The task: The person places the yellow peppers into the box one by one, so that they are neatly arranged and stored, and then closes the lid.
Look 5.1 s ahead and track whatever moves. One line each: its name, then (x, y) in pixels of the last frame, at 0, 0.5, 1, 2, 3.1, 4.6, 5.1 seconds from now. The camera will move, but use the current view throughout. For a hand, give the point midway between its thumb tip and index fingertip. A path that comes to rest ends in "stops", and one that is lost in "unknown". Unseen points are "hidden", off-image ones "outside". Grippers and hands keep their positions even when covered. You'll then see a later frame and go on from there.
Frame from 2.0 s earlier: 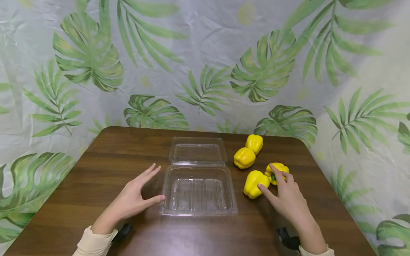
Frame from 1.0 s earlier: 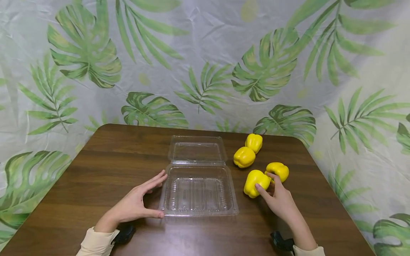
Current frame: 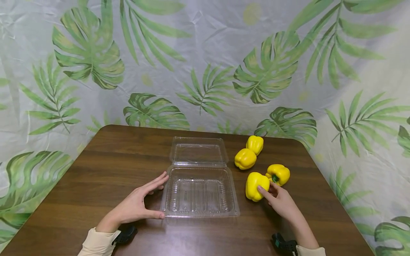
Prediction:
yellow bell pepper: (257, 186) (256, 187) (255, 187) (255, 185) (247, 169) (213, 165) (205, 170)
right hand: (264, 183) (263, 185) (260, 184) (262, 180) (252, 164) (214, 161) (206, 166)

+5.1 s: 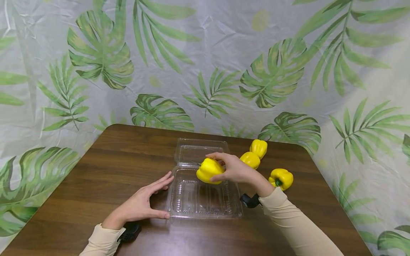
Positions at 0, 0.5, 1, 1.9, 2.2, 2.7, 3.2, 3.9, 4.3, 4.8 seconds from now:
yellow bell pepper: (210, 171) (205, 175) (201, 177) (194, 182) (192, 183) (190, 186) (192, 187) (190, 184) stops
right hand: (211, 167) (205, 170) (201, 174) (194, 179) (192, 181) (190, 184) (192, 184) (191, 182) (191, 181) (197, 178)

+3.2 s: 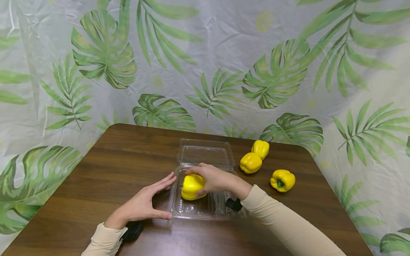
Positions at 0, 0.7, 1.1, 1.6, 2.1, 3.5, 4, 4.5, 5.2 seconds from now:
right hand: (193, 184) (193, 182) (193, 181) (199, 178) (224, 168) (280, 168) (283, 172) (286, 176) (283, 178)

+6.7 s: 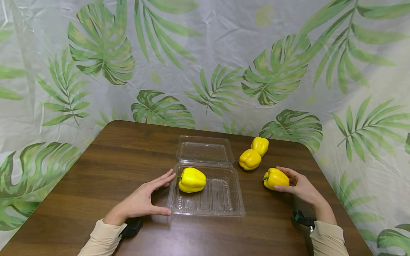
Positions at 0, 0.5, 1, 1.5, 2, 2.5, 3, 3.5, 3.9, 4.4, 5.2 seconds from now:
yellow bell pepper: (276, 179) (275, 178) (273, 177) (270, 175) (265, 172) (260, 171) (253, 171) (248, 170) (243, 170) (237, 170) (231, 170)
right hand: (277, 175) (277, 174) (275, 173) (272, 170) (267, 168) (261, 168) (254, 169) (248, 167) (242, 168) (236, 168) (230, 168)

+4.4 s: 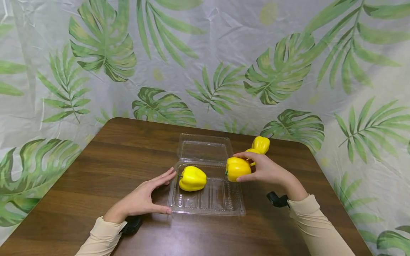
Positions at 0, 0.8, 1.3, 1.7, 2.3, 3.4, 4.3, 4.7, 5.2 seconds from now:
yellow bell pepper: (238, 169) (232, 170) (228, 170) (225, 172) (219, 174) (218, 178) stops
right hand: (237, 168) (231, 168) (227, 169) (224, 170) (218, 173) (217, 177) stops

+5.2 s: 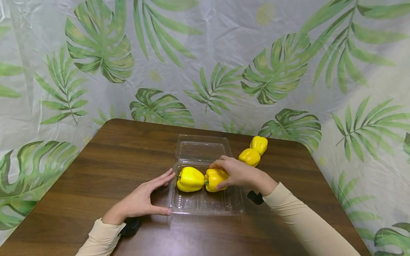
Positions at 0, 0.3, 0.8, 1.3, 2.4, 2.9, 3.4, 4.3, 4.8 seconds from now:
right hand: (215, 178) (218, 172) (229, 159) (240, 149) (249, 151) (248, 153) (248, 156) (254, 154) (254, 158)

